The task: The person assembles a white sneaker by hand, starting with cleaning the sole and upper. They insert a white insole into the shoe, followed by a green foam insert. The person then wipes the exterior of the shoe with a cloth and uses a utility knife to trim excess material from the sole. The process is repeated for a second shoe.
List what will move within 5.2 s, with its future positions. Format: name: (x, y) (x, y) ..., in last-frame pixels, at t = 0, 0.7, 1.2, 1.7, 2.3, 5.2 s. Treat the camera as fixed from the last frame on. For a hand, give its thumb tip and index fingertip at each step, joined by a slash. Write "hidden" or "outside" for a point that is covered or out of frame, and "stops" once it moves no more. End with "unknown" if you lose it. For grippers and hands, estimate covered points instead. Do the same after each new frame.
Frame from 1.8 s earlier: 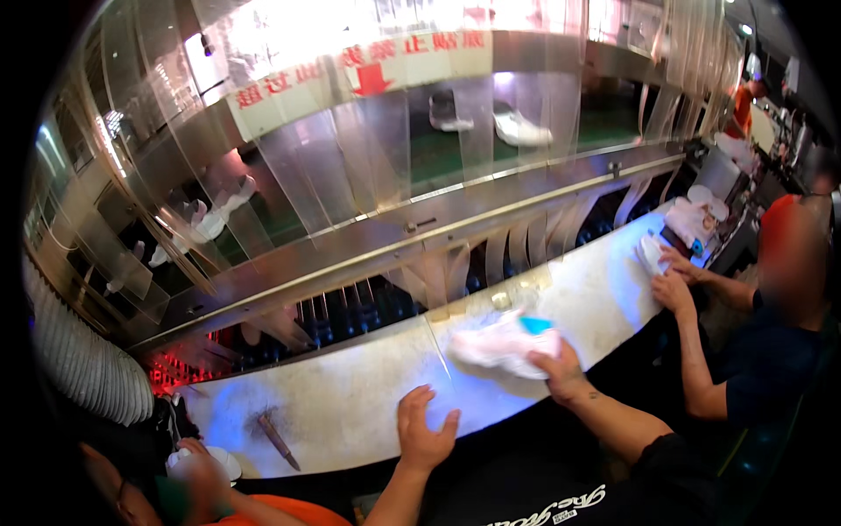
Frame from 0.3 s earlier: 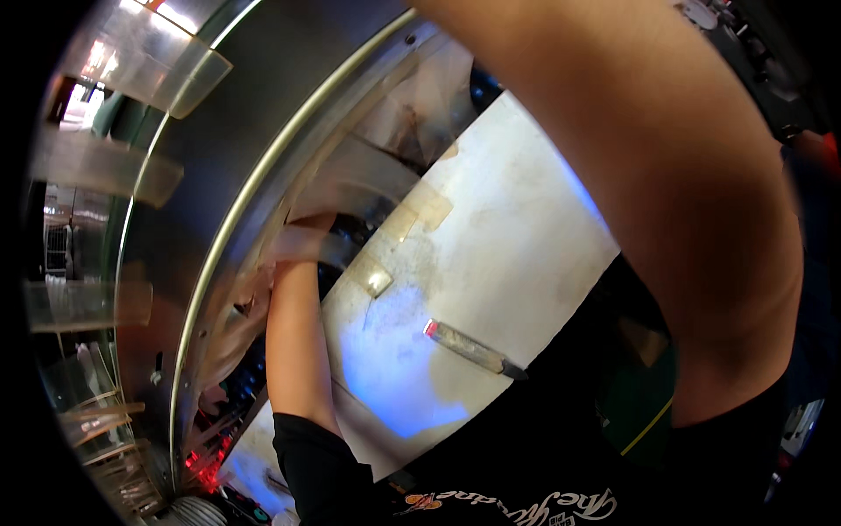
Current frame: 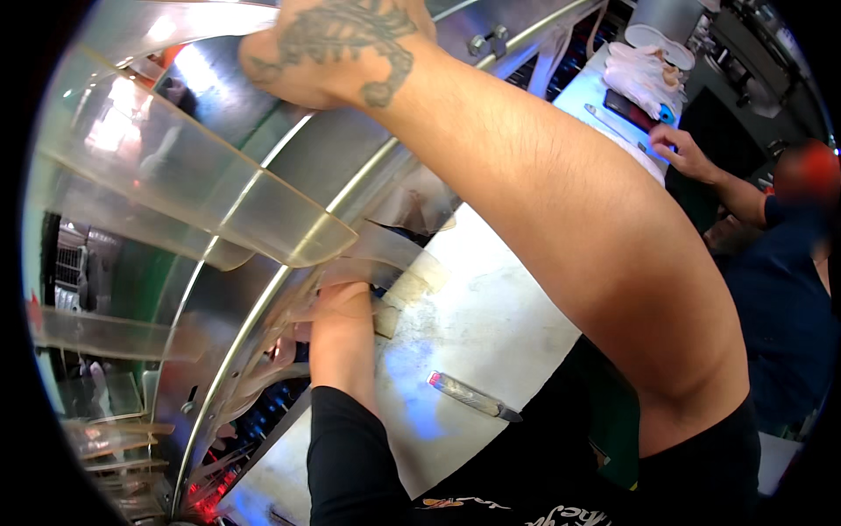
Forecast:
white shoe sole: (197, 24) (305, 355) (392, 457) stops
pink shoe upper on last: hidden (310, 494) (278, 494) stops
pink shoe upper on last: hidden (293, 331) (293, 331) (293, 331) (301, 328) (299, 504)
left hand: (330, 230)/(319, 222) (344, 509)/(317, 504) (319, 499)/(294, 499) (414, 483)/(391, 471) (352, 341)/(323, 325) unknown
right hand: (270, 30)/(286, 26) (290, 214)/(274, 165) (436, 467)/(412, 459) (440, 110)/(443, 86) (422, 153)/(424, 162) unknown

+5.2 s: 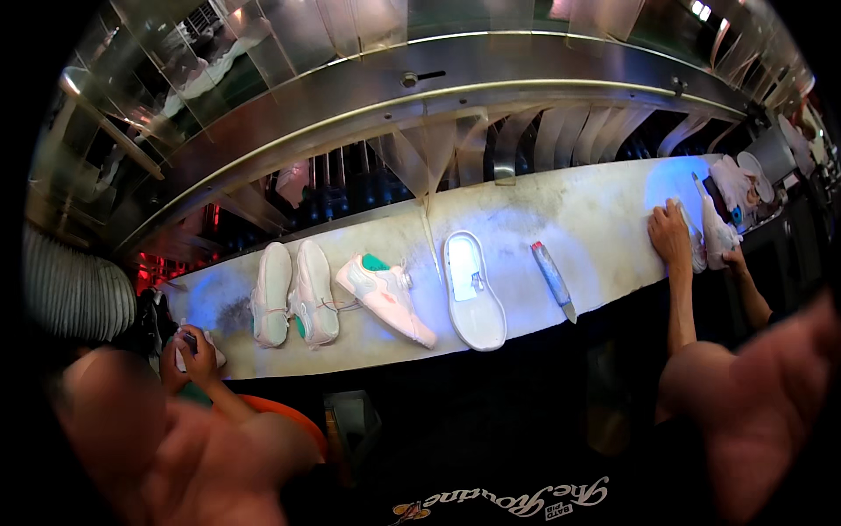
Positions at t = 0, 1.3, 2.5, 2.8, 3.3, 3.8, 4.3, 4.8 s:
white shoe sole: (473, 291) (473, 291) (437, 299) (452, 299) (440, 295) (451, 299) (454, 298) (475, 300)
pink shoe upper on last: (385, 299) (385, 299) (385, 299) (385, 299) (353, 303) (395, 305) (379, 299) (381, 316)
white shoe sole: hidden outside (620, 198) stops
right hand: (669, 489)/(775, 411) (542, 8)/(548, 3) (626, 244)/(629, 236) (489, 357)/(494, 307) (448, 349)/(449, 316) (473, 352)/(469, 322) (486, 351)/(478, 325) (505, 353)/(504, 331)

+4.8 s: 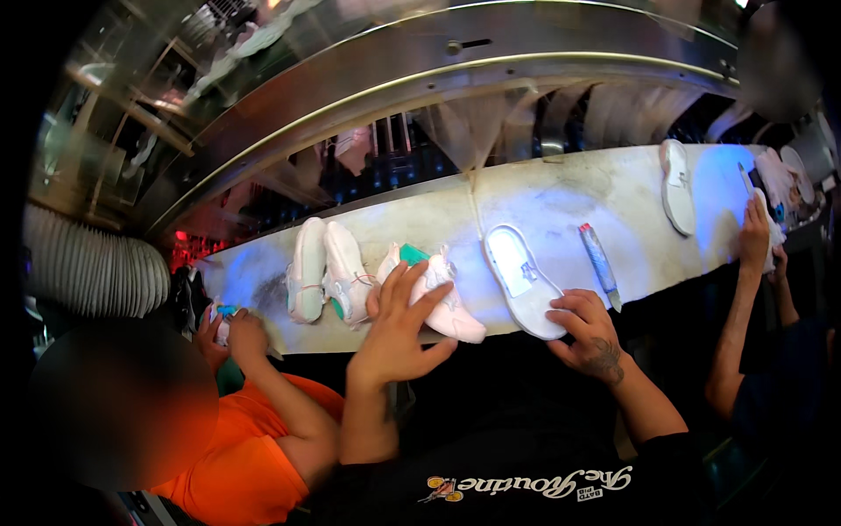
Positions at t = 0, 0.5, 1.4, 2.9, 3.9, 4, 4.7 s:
white shoe sole: (524, 281) (526, 285) (518, 292) (493, 321) stops
pink shoe upper on last: (432, 293) (411, 257) (415, 258) (433, 262) stops
left hand: (441, 330)/(441, 288) (429, 250)/(389, 232) (451, 303)/(450, 297) (469, 309)/(468, 304) stops
right hand: (551, 339)/(552, 315) (536, 352)/(540, 324) (523, 295)/(517, 269) (489, 311)/(488, 302) stops

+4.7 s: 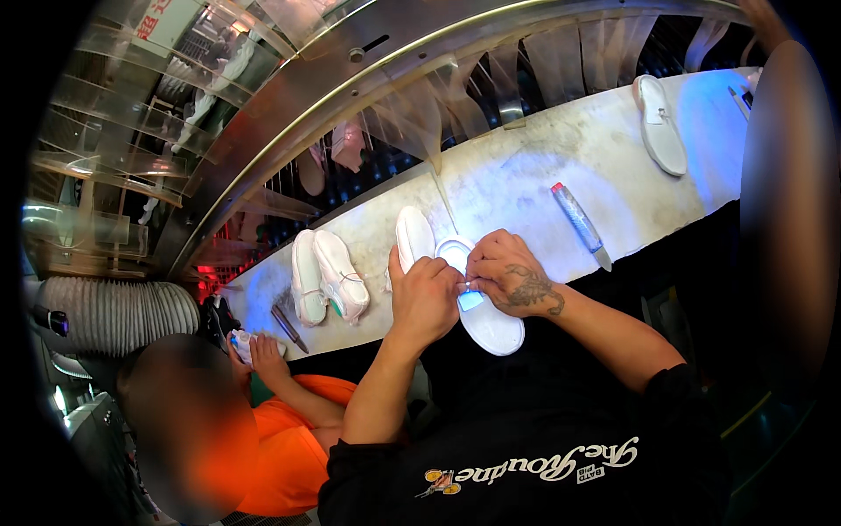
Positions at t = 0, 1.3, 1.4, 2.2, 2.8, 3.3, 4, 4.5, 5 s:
white shoe sole: (480, 300) (475, 298) (474, 299) (472, 303) (483, 300) (480, 291) (480, 366) (495, 372) (506, 369)
pink shoe upper on last: (414, 247) (414, 249) (414, 249) (411, 244) (413, 247) (422, 267) (446, 301) (461, 316) (483, 301)
left hand: (458, 285)/(457, 285) (431, 288)/(432, 272) (433, 298)/(434, 281) (442, 285)/(442, 279) (454, 282)/(455, 277) (425, 255)/(410, 249) (449, 336)/(442, 300) (468, 368)/(465, 335) (493, 353)/(493, 319)
right hand: (475, 285)/(473, 280) (478, 289)/(471, 284) (475, 288)/(467, 281) (466, 285)/(466, 282) (474, 283)/(473, 279) (506, 313)/(495, 274) (498, 358)/(484, 336) (513, 375)/(510, 362) (524, 364)/(521, 353)

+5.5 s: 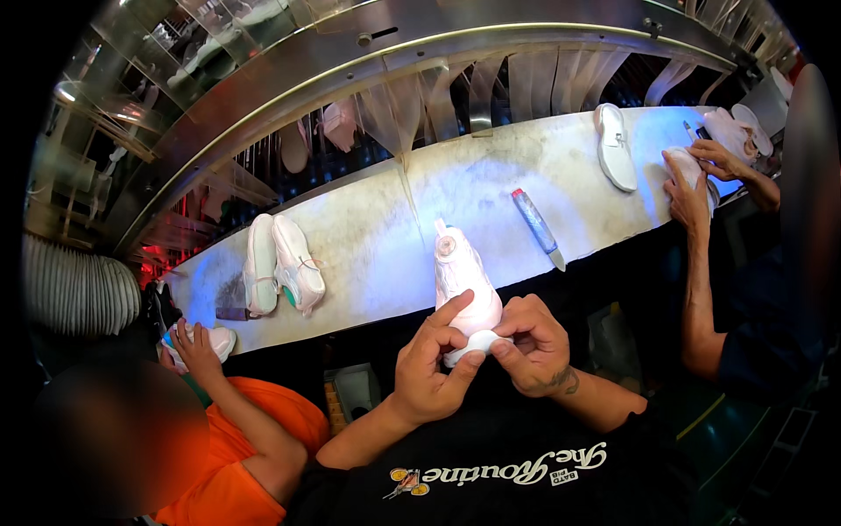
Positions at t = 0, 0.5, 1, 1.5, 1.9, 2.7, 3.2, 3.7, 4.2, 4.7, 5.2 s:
white shoe sole: (473, 347) (475, 346) (458, 344) (468, 341) (468, 333) (498, 320) (499, 304) (504, 306) (514, 316) (512, 324) (520, 322)
pink shoe upper on last: (465, 283) (465, 282) (461, 283) (456, 290) (454, 291) (476, 284) (472, 275) (478, 275) (485, 279) (485, 282) (503, 284)
left hand: (479, 353)/(463, 341) (471, 351)/(459, 342) (464, 341)/(436, 333) (483, 352)/(451, 317) (477, 345)/(444, 331) (501, 338)/(461, 322) (499, 315)/(468, 306) (497, 321)/(474, 307) (491, 331)/(471, 319) (486, 331)/(469, 318) (510, 325)/(495, 262)
right hand: (490, 345)/(495, 331) (483, 345)/(494, 337) (478, 337)/(511, 326) (497, 334)/(470, 300) (487, 333)/(473, 300) (509, 327)/(504, 292) (505, 311)/(500, 286) (500, 316)/(498, 284) (512, 322)/(507, 289) (514, 333)/(510, 304) (520, 329)/(523, 268)

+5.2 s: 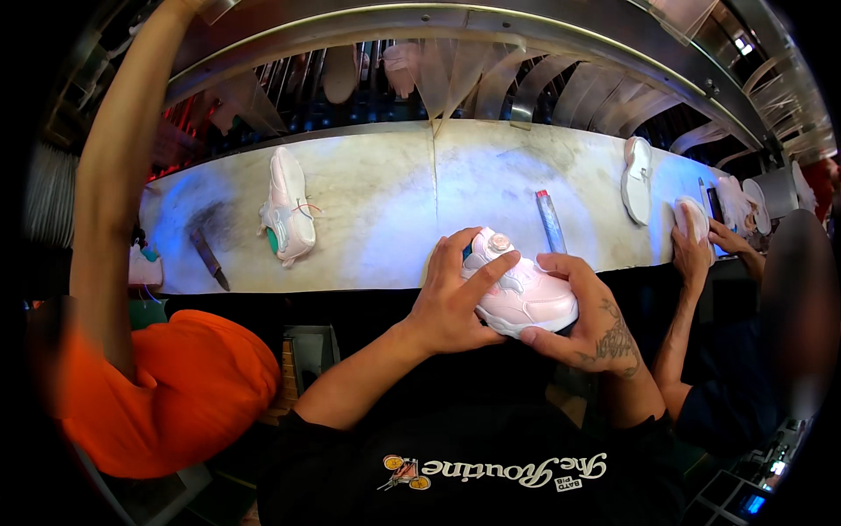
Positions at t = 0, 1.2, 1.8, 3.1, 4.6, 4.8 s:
white shoe sole: (526, 326) (502, 325) (495, 334) (520, 332) (531, 324) (503, 323)
pink shoe upper on last: (518, 283) (493, 278) (486, 281) (514, 286) (516, 281) (493, 280)
left hand: (507, 326)/(515, 258) (492, 323)/(468, 297) (484, 340)/(464, 326) (513, 324)/(524, 261) (505, 319)/(504, 249) (493, 334)/(491, 250)
right hand: (529, 333)/(544, 272) (502, 345)/(524, 285) (488, 352)/(514, 291) (517, 342)/(535, 288) (528, 321)/(547, 267) (521, 314)/(527, 269)

